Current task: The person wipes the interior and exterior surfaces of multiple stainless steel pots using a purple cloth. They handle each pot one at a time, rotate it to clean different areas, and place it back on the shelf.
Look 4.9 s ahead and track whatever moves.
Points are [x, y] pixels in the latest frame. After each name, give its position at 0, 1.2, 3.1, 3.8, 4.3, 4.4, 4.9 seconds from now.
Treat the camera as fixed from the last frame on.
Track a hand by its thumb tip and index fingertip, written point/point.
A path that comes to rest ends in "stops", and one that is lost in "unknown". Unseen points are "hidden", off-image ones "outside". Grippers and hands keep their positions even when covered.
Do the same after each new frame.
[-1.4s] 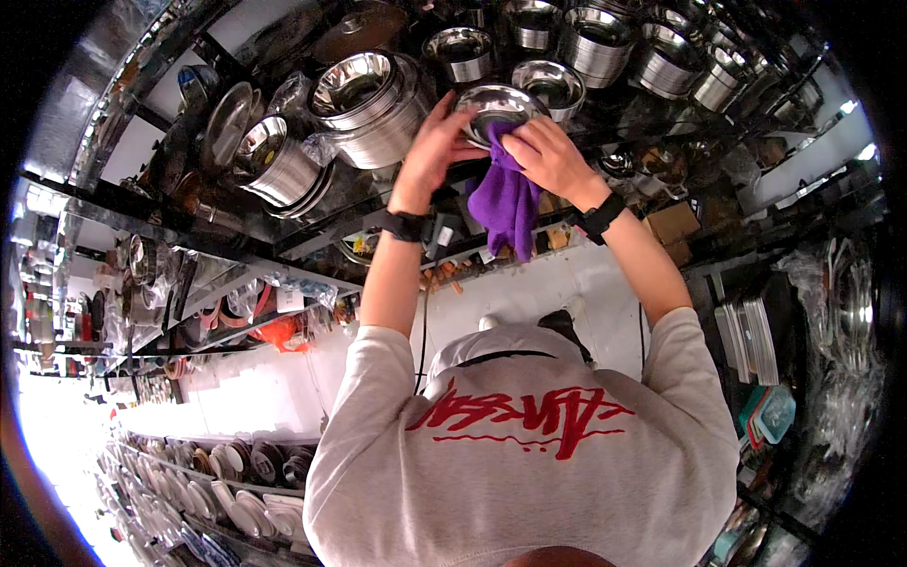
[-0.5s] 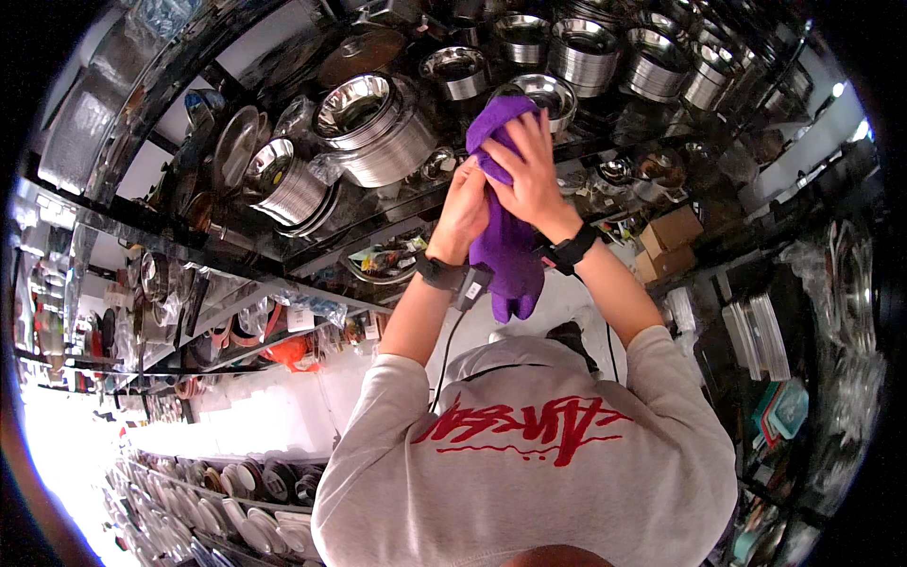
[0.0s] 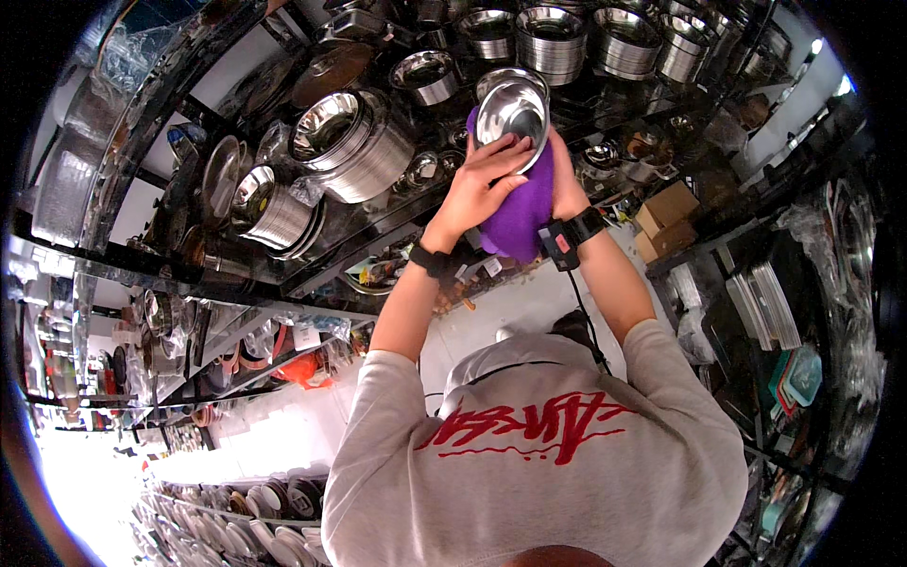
purple cloth: [519, 206] [575, 162] [525, 174] [491, 187] [498, 192] [493, 194] [485, 205]
small stainless steel bowl: [512, 120] [511, 93] stops
small stainless steel bowl: [424, 72] [424, 72] [468, 140] [456, 135] [475, 144] [477, 134] [466, 142]
left hand: [525, 182]/[532, 155] [495, 92]/[482, 78] [452, 161]/[439, 144] [443, 162]/[434, 139] [445, 138]/[450, 132] [460, 139]/[449, 127] [446, 148]/[433, 122]
right hand: [544, 118]/[506, 122] [575, 104]/[582, 102] [543, 113]/[531, 120] [466, 202]/[458, 163] [502, 181]/[491, 163] [500, 177]/[488, 161] [492, 179]/[483, 170]

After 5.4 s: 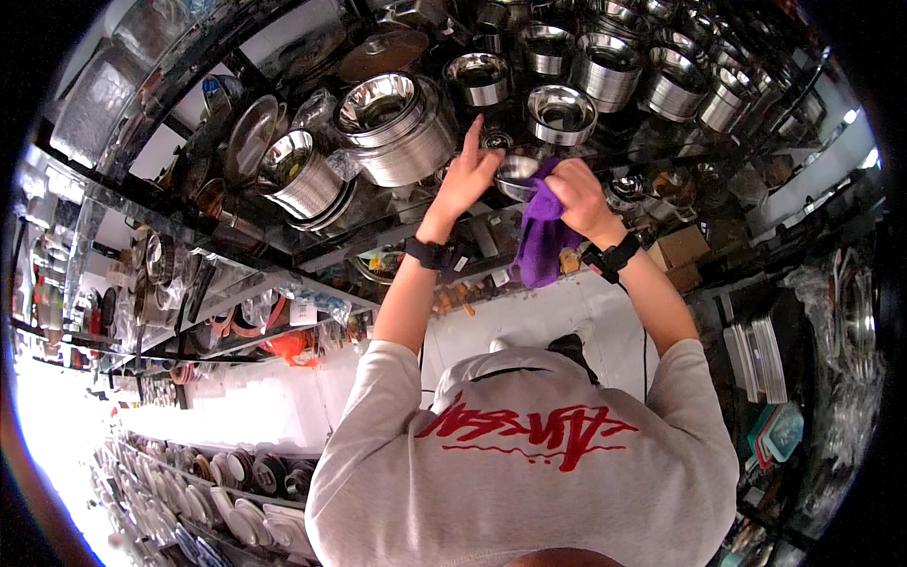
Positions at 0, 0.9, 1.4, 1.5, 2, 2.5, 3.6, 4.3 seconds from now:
purple cloth: [543, 227] [539, 187] [568, 194] [589, 191] [602, 169] [593, 201] [596, 194] [595, 194]
small stainless steel bowl: [523, 177] [530, 130] [552, 109] [551, 101] [558, 111] stops
left hand: [495, 151]/[493, 128] [531, 155]/[512, 117] [547, 148]/[560, 134] [546, 137]/[559, 125] [565, 137]/[564, 119] [429, 106]/[425, 92] [407, 108]/[399, 101] [489, 89]/[477, 91]
right hand: [549, 194]/[547, 182] [557, 130]/[553, 113] [603, 138]/[593, 133] [625, 137]/[618, 134] [613, 142]/[624, 142] stops

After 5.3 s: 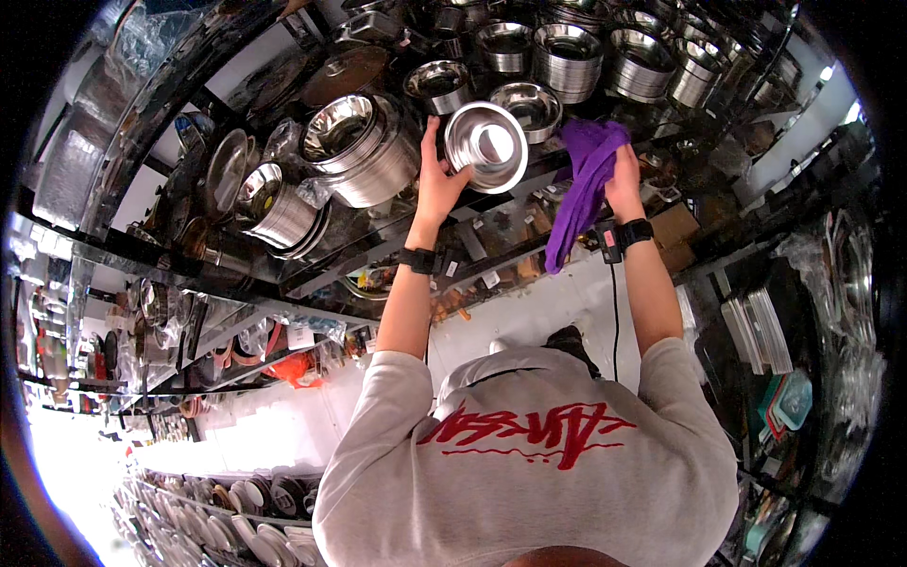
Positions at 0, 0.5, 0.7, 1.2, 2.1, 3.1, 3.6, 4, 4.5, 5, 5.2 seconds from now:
purple cloth: [584, 181] [564, 168] [499, 200] [484, 208] [488, 220] [490, 193] [490, 207] [497, 214] [504, 212] [519, 214] [525, 207]
small stainless steel bowl: [485, 146] [474, 152] [480, 155] [478, 157] [486, 159] [469, 150] [473, 155] [487, 138] [486, 145] [491, 168] [505, 152]
left hand: [472, 163]/[442, 125] [465, 176]/[451, 143] [465, 172]/[457, 143] [471, 168]/[464, 149] [473, 171]/[462, 152] [448, 161]/[452, 149] [446, 157]/[458, 151] [470, 154]/[455, 134] [462, 164]/[456, 131] [465, 157]/[472, 133] [473, 165]/[472, 137]
right hand: [620, 138]/[609, 130] [591, 125]/[583, 105] [497, 158]/[502, 138] [493, 156]/[483, 143] [476, 160]/[481, 174] [463, 176]/[478, 156] [484, 204]/[490, 184] [497, 182]/[494, 172] [499, 193]/[492, 182] [514, 182]/[523, 166] [529, 148]/[524, 125]

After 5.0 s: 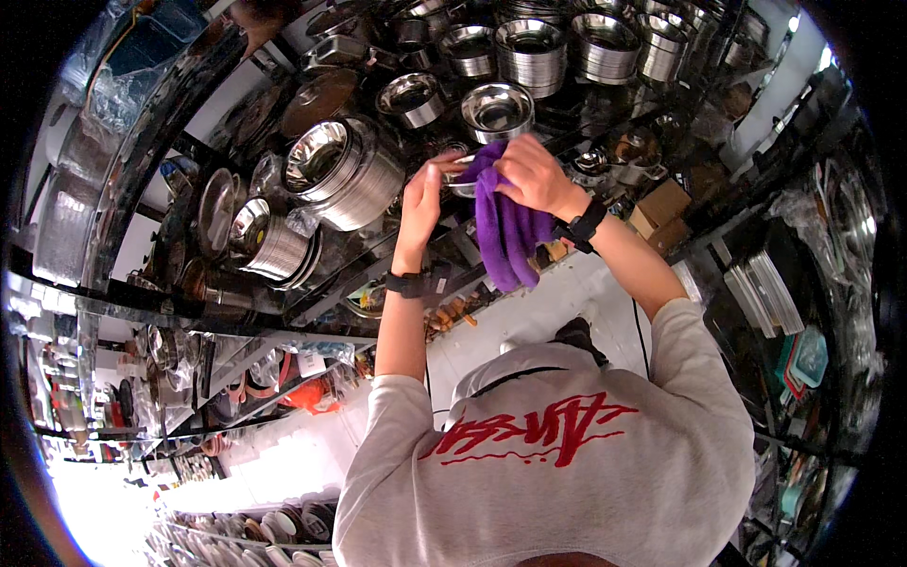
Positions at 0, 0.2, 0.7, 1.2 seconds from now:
purple cloth: [503, 215] [508, 207] [496, 185] [550, 179]
small stainless steel bowl: [469, 174] [479, 156] [488, 133] [480, 98]
left hand: [442, 167]/[446, 143] [452, 174]/[447, 146] [477, 175]/[481, 169] [493, 135]/[490, 125]
right hand: [494, 184]/[501, 167] [504, 149]/[495, 127] [504, 125]/[501, 109] [572, 122]/[571, 117]

